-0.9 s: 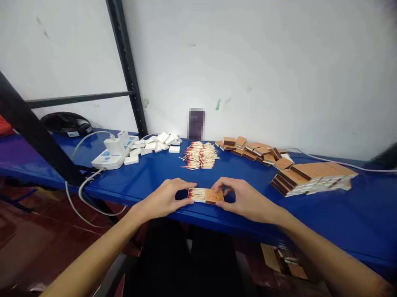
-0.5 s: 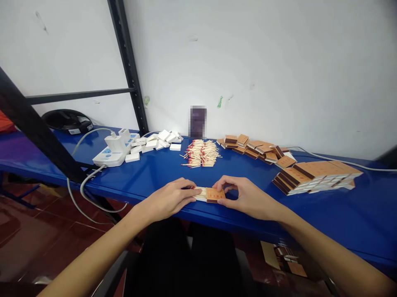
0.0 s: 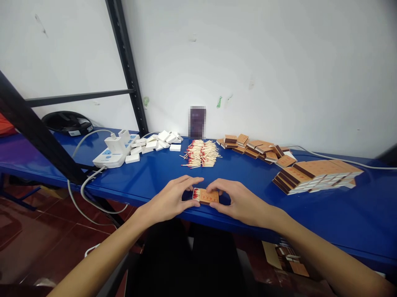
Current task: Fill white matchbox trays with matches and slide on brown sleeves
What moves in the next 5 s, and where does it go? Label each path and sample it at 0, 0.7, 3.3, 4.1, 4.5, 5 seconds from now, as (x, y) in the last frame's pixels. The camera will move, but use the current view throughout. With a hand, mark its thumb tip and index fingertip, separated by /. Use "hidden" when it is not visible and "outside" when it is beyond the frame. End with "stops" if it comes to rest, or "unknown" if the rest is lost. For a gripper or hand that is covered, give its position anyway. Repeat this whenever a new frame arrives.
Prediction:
white matchbox tray: (133, 158) (133, 158) (133, 158) (145, 169) (188, 181) (197, 186)
brown matchbox sleeve: hidden hidden hidden (223, 146) (232, 156) (235, 167)
left hand: (200, 203)/(205, 180) (201, 191)/(208, 183) (167, 244)/(169, 247) (151, 170)/(152, 163) (186, 185)/(192, 166) (193, 184)/(198, 171)
right hand: (210, 203)/(206, 196) (208, 204)/(203, 194) (231, 140)/(233, 135) (222, 148)/(218, 146) (232, 161)/(231, 163) (222, 145)/(218, 140)

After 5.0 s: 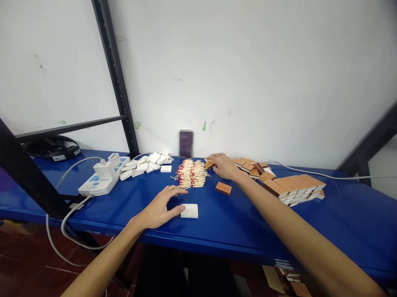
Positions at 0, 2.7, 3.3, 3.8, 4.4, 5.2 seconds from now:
brown matchbox sleeve: (223, 189) (219, 179) (220, 182) stops
brown matchbox sleeve: (210, 164) (227, 174) stops
left hand: (185, 209)/(189, 195) (184, 217)/(187, 204) (180, 171)/(178, 174) (179, 182)/(176, 184) (175, 187)/(174, 190) (182, 190)/(182, 191)
right hand: (211, 166)/(208, 161) (218, 188)/(213, 178) (196, 186)/(197, 189) (199, 199)/(200, 204) (204, 187)/(205, 190) (203, 191)/(204, 194)

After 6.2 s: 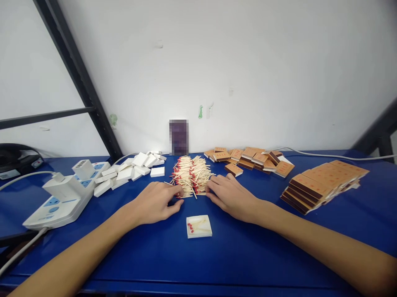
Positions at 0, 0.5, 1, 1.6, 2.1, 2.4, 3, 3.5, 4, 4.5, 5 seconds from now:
left hand: (182, 201)/(180, 201) (179, 198)/(178, 201) (184, 202)/(183, 205) (180, 200)/(179, 199) (182, 203)/(180, 206) (190, 220)/(189, 222) (182, 199)/(180, 199) (181, 199)/(181, 202) (192, 236)/(193, 223) (195, 233)/(192, 221) (197, 235)/(192, 223)
right hand: (208, 193)/(211, 196) (208, 203)/(211, 209) (210, 197)/(212, 201) (209, 200)/(211, 206) (212, 196)/(214, 198) (211, 195)/(215, 200) (207, 220)/(211, 226) (209, 200)/(207, 202) (208, 241)/(201, 222) (208, 231)/(200, 223) (209, 229)/(206, 227)

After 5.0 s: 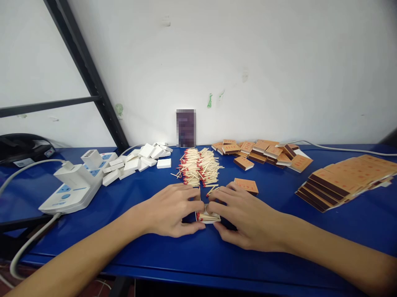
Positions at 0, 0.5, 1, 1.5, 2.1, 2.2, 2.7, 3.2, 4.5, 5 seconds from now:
left hand: (204, 227)/(198, 215) (205, 229)/(197, 216) (189, 195)/(201, 194) (193, 198)/(192, 199) (206, 202)/(204, 204) (202, 194)/(201, 198) (186, 183)/(185, 186) (190, 199)/(186, 197) (198, 206)/(194, 209) (200, 214)/(200, 216)
right hand: (217, 222)/(213, 220) (217, 223)/(215, 222) (221, 191)/(214, 190) (216, 191)/(219, 196) (217, 192)/(221, 197) (216, 192)/(220, 197) (210, 207)/(212, 214) (210, 206)/(214, 213) (218, 186)/(218, 187) (217, 188)/(221, 191)

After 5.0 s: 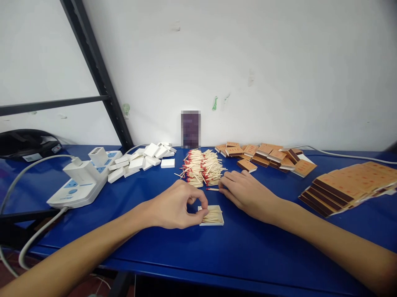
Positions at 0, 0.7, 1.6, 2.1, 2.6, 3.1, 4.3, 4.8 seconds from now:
left hand: (204, 212)/(204, 215) (195, 191)/(194, 194) (180, 190)/(179, 192) (185, 188)/(183, 191) (203, 206)/(197, 206) (190, 190)/(187, 193) (207, 222)/(207, 215) (207, 219)/(206, 217)

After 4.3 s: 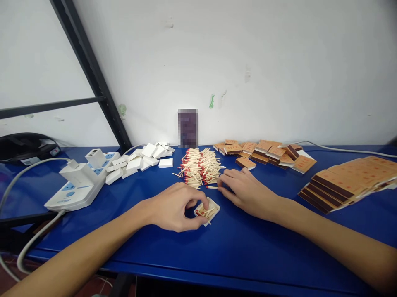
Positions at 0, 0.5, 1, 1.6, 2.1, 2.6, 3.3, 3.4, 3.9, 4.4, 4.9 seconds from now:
left hand: (205, 222)/(204, 215) (204, 219)/(203, 217) (199, 221)/(204, 217) (204, 223)/(200, 219) (202, 225)/(198, 217) (201, 228)/(197, 215) (185, 187)/(186, 188) (185, 187)/(185, 188) (182, 187)/(179, 189) (201, 208)/(198, 209) (188, 188)/(186, 191)
right hand: (220, 187)/(222, 191) (220, 188)/(224, 194) (221, 204)/(225, 208) (213, 214)/(217, 218) (215, 233)/(215, 225) (214, 223)/(217, 226) (219, 187)/(221, 191) (219, 187)/(221, 192) (217, 196)/(217, 201) (221, 181)/(222, 185) (219, 194)/(222, 200)

